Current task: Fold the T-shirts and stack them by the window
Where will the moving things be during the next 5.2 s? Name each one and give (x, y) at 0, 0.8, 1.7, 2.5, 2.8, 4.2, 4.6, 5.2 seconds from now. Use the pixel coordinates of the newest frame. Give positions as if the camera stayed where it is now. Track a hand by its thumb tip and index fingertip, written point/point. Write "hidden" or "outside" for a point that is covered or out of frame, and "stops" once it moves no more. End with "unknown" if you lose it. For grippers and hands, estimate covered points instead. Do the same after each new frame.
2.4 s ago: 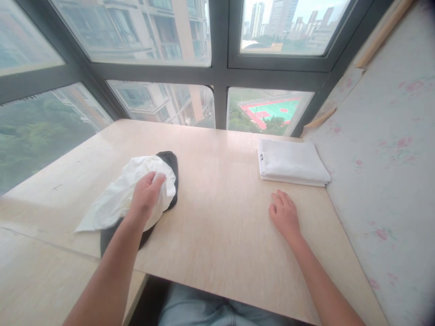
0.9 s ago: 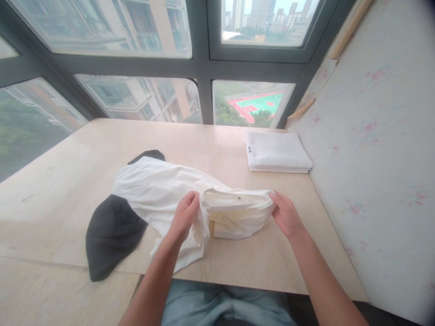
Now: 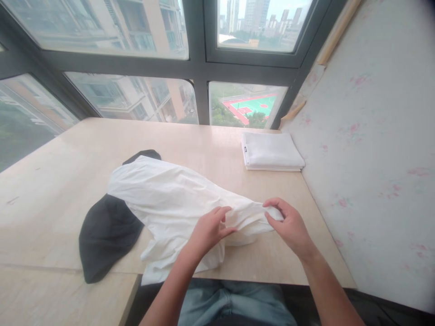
white T-shirt with chest lettering: (185, 204) (191, 202) (198, 221) (191, 204) (193, 201) hidden (213, 186) (214, 192)
left hand: (231, 227)/(231, 213) (191, 238)/(202, 218) (280, 273)/(279, 244) (197, 234)/(199, 215) (193, 217)/(193, 222) unknown
right hand: (265, 214)/(263, 209) (281, 218)/(270, 206) (274, 198)/(265, 194) (284, 198)/(277, 183) (279, 202)/(272, 191) unknown

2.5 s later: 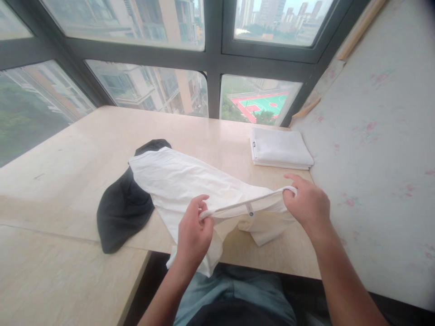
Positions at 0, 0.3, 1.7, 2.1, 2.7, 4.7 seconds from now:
white T-shirt with chest lettering: (200, 188) (203, 186) hidden (220, 176) (220, 183) (221, 195)
left hand: (206, 216)/(209, 200) (203, 200)/(202, 206) unknown
right hand: (291, 190)/(285, 176) (286, 193)/(280, 183) unknown

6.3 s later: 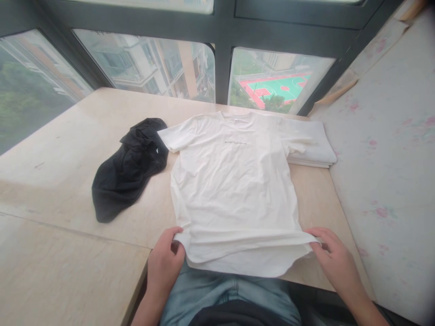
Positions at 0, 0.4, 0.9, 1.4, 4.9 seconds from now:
left hand: (178, 241)/(181, 232) (158, 232)/(158, 231) (164, 230)/(162, 227) (166, 232)/(162, 234) unknown
right hand: (311, 238)/(305, 235) (323, 241)/(318, 237) (323, 236)/(317, 231) (321, 235)/(318, 230) unknown

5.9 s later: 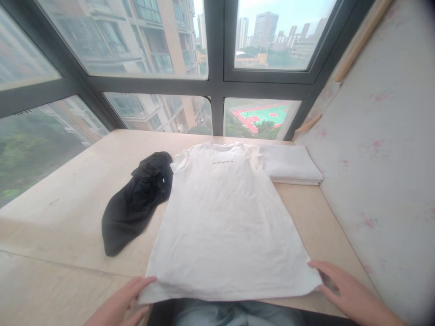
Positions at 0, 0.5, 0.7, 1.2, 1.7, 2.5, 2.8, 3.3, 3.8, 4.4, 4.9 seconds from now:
white T-shirt with chest lettering: (224, 213) (218, 218) (218, 218) (221, 204) (221, 203) (225, 197) (224, 194) (217, 201) stops
black T-shirt: (137, 199) (133, 198) (128, 194) (138, 179) stops
right hand: (319, 279)/(308, 265) (255, 211)/(253, 199) (250, 198)/(250, 191) (254, 149)/(257, 147) (288, 151)/(286, 148) (240, 139)/(239, 139) (243, 140)/(244, 136) (279, 154)/(282, 148) (282, 139)/(280, 138) (280, 144)/(281, 145) (282, 153)/(282, 154)

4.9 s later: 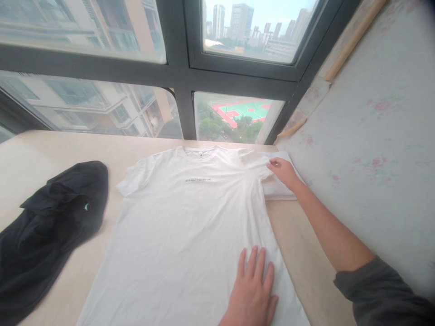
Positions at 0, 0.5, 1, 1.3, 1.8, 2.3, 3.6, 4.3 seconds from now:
white T-shirt with chest lettering: (192, 231) (192, 231) (192, 231) (192, 231) (185, 224) (208, 223) stops
left hand: (281, 302)/(274, 265) (283, 304)/(275, 269) (278, 295)/(274, 268) (296, 305)/(294, 290) (232, 165)/(230, 163) (253, 155)/(248, 152) (244, 153)/(239, 153) (242, 157)/(237, 154)
right hand: (267, 166)/(266, 165) (267, 161)/(271, 159) (239, 156)/(241, 153) (249, 150)/(245, 151) (260, 181)/(255, 170) (257, 181)/(254, 177) (265, 183)/(259, 180) (255, 179)/(251, 181)

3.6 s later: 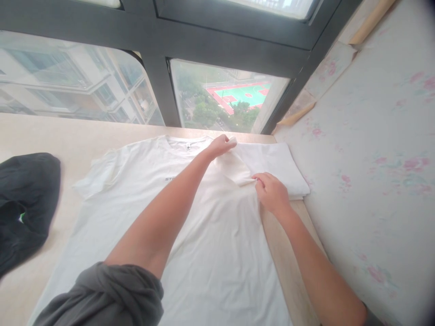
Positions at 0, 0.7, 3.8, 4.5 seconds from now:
white T-shirt with chest lettering: (187, 234) (186, 233) (142, 284) (158, 270)
left hand: (235, 146)/(229, 145) (232, 152)/(227, 147) outside outside
right hand: (259, 184)/(252, 178) (246, 180)/(242, 182) (187, 325)/(178, 293) (211, 290)/(201, 268)

